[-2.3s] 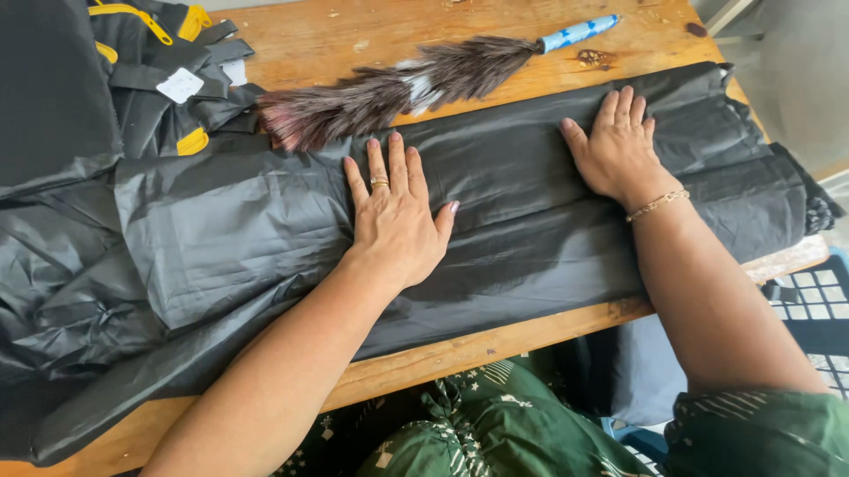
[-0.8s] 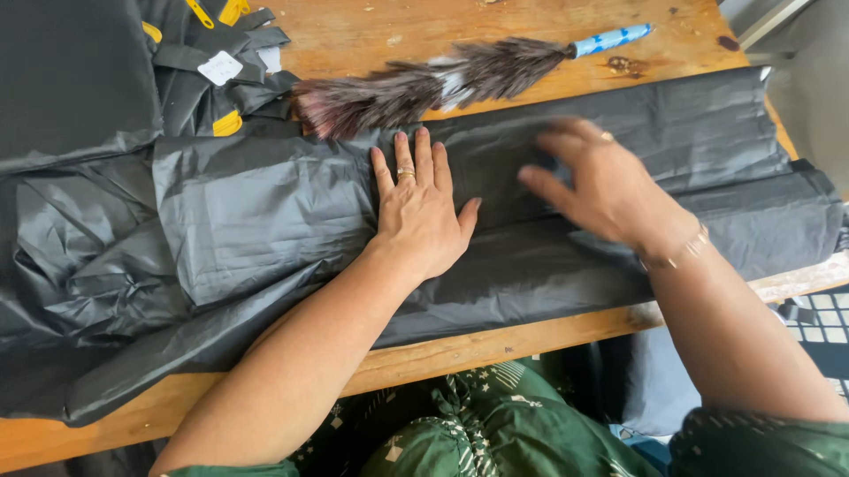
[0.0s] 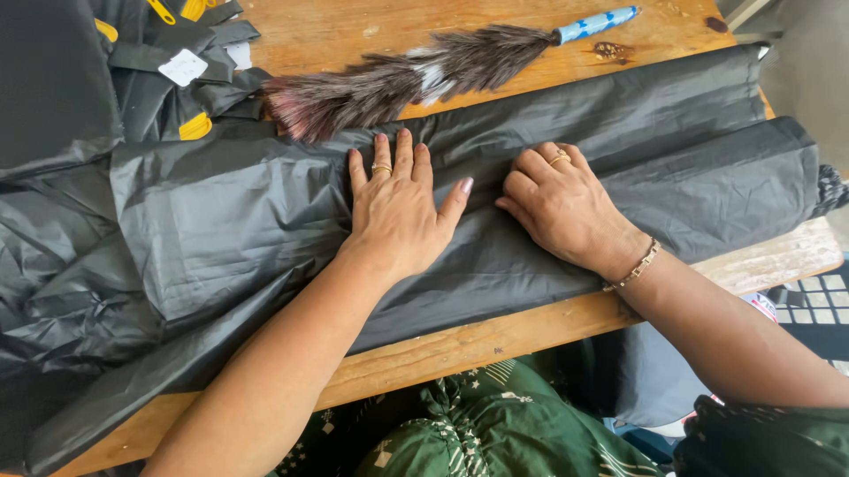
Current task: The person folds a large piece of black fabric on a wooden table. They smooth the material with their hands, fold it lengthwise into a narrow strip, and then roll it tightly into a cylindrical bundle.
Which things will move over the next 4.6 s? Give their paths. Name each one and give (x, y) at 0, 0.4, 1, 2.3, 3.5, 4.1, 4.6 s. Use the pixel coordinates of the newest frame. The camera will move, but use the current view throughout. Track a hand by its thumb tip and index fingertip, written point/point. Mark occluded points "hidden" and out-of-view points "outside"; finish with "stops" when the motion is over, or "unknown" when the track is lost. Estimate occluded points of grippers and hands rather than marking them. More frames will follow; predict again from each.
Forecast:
large black fabric: (405, 236) (405, 240) (403, 227) (405, 223) (394, 222) stops
left hand: (467, 182)/(417, 150) (454, 204)/(424, 121) (437, 228)/(404, 233) (481, 267)/(468, 201) (472, 279)/(458, 204) (491, 271)/(460, 200) (442, 296)/(389, 233)
right hand: (497, 200)/(520, 193) (497, 201)/(517, 197) (498, 197)/(519, 194) (449, 335)/(437, 235) (477, 301)/(486, 210) (519, 251)/(536, 181) (522, 251)/(538, 181)

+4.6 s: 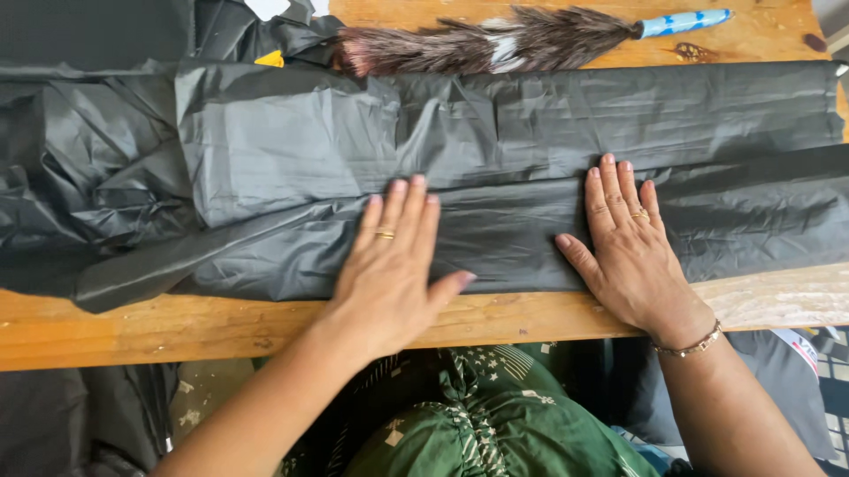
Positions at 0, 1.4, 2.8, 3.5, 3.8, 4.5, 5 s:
left hand: (476, 270)/(436, 196) (554, 197)/(525, 138) (539, 231)/(525, 172) (487, 191)/(515, 170) (476, 199)/(508, 172) (484, 187)/(509, 172) (491, 186)/(510, 168)
right hand: (562, 242)/(592, 173) (564, 242)/(593, 174) (562, 240)/(593, 173) (602, 235)/(622, 171) (537, 266)/(562, 184) (603, 172)/(618, 124) (507, 90)/(509, 66)

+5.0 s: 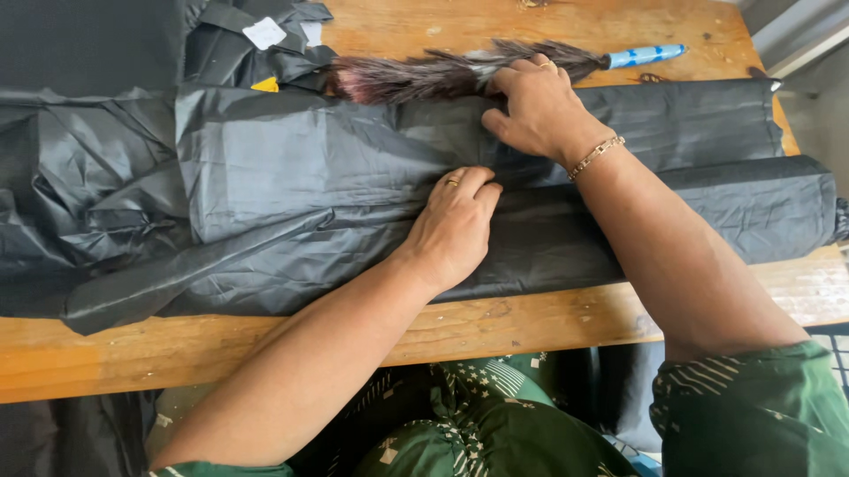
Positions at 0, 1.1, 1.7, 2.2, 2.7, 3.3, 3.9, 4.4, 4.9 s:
large black fabric: (431, 201) (421, 226) (431, 236) (431, 240) (441, 235) (427, 242) (425, 312) (398, 244) (412, 231)
left hand: (481, 205)/(499, 189) (480, 224)/(486, 231) (416, 230)/(388, 259) (355, 276)/(347, 285) (468, 254)/(467, 209) (438, 270)/(468, 228) (475, 337)/(496, 295) (519, 221)/(486, 176) (529, 273)/(480, 179)
right hand: (493, 116)/(493, 95) (550, 229)/(559, 217) (532, 262)/(528, 249) (533, 261)/(523, 255) (534, 257)/(546, 233) (496, 298)/(515, 275) (521, 377)/(533, 343) (432, 304)/(435, 291) (518, 269)/(526, 260)

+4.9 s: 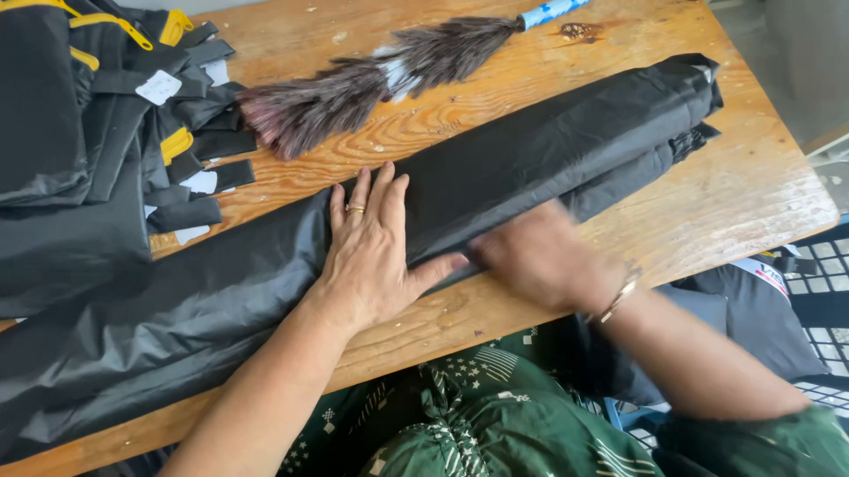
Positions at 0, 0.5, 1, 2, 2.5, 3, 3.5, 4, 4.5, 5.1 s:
large black fabric: (352, 245) (351, 246) (347, 244) (324, 261) (326, 261) (324, 260) (321, 261) (323, 262) (322, 262) (328, 268)
left hand: (466, 262)/(402, 178) (424, 258)/(425, 190) (400, 269)/(415, 190) (476, 215)/(461, 160) (498, 251)/(466, 160) (456, 195)/(454, 158) (444, 184)/(452, 154) (466, 206)/(469, 160) (473, 227)/(478, 197) (483, 269)/(447, 166)
right hand: (467, 257)/(479, 244) (475, 270)/(478, 256) (448, 272)/(458, 256) (434, 292)/(443, 268) (465, 280)/(479, 272) (520, 196)/(529, 170) (480, 227)/(477, 209) (502, 210)/(522, 201) (508, 219)/(478, 187) (521, 241)/(509, 236)

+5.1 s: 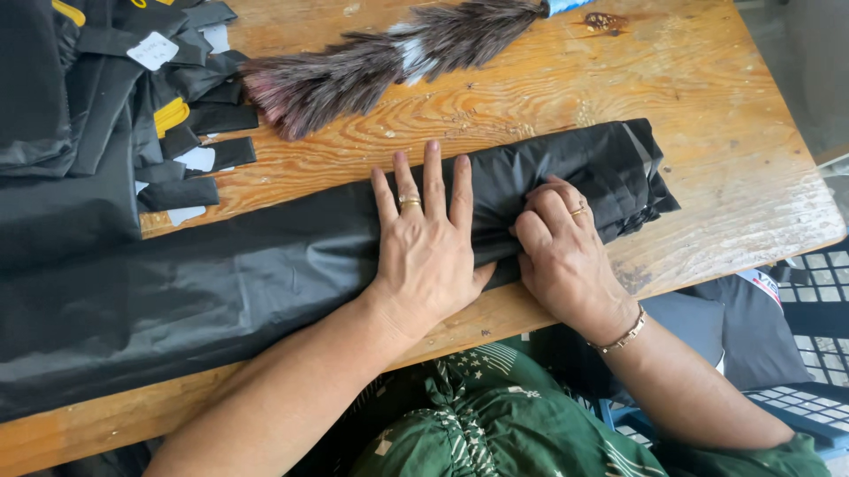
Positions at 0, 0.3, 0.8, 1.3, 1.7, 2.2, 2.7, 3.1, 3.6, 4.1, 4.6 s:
left hand: (492, 267)/(464, 158) (495, 275)/(485, 175) (499, 274)/(458, 176) (499, 276)/(454, 179) (505, 241)/(483, 171) (502, 277)/(493, 184) (507, 276)/(470, 178) (507, 202)/(437, 134) (406, 231)/(334, 175) (488, 226)/(440, 163) (386, 331)/(325, 196)
right hand: (535, 241)/(524, 236) (538, 246)/(520, 225) (480, 245)/(499, 163) (476, 243)/(488, 163) (446, 284)/(448, 181) (526, 183)/(583, 117) (483, 206)/(500, 136) (484, 212)/(495, 141) (478, 214)/(499, 138) (479, 215)/(501, 140) (496, 208)/(518, 130)

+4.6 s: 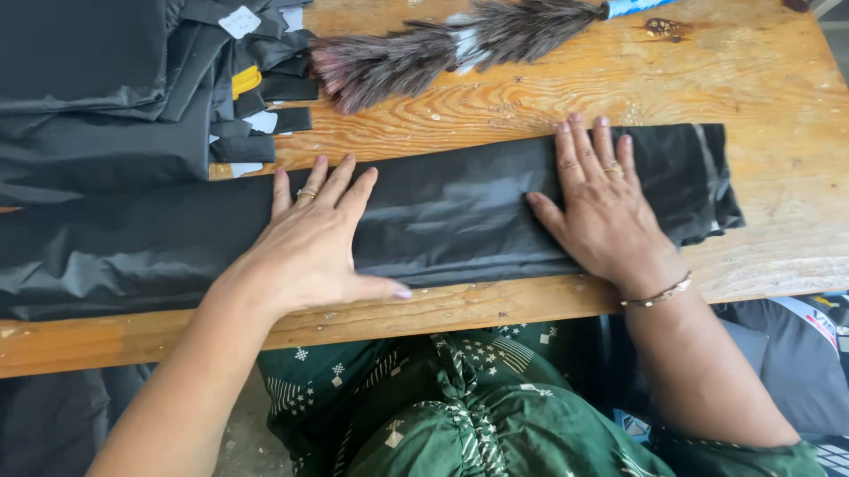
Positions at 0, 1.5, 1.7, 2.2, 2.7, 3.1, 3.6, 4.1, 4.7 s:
large black fabric: (371, 225) (421, 225) stops
left hand: (408, 298)/(370, 167) (449, 273)/(445, 193) (459, 250)/(466, 195) (541, 301)/(501, 175) (507, 215)/(448, 156) (355, 200)/(294, 162) (473, 208)/(426, 158) (414, 215)/(390, 154) (413, 212)/(384, 160)
right hand: (530, 198)/(561, 124) (528, 271)/(501, 220) (490, 284)/(469, 181) (480, 274)/(478, 194) (468, 281)/(477, 191) (475, 289)/(476, 191) (478, 283)/(477, 190) (406, 277)/(414, 194) (500, 215)/(545, 143)

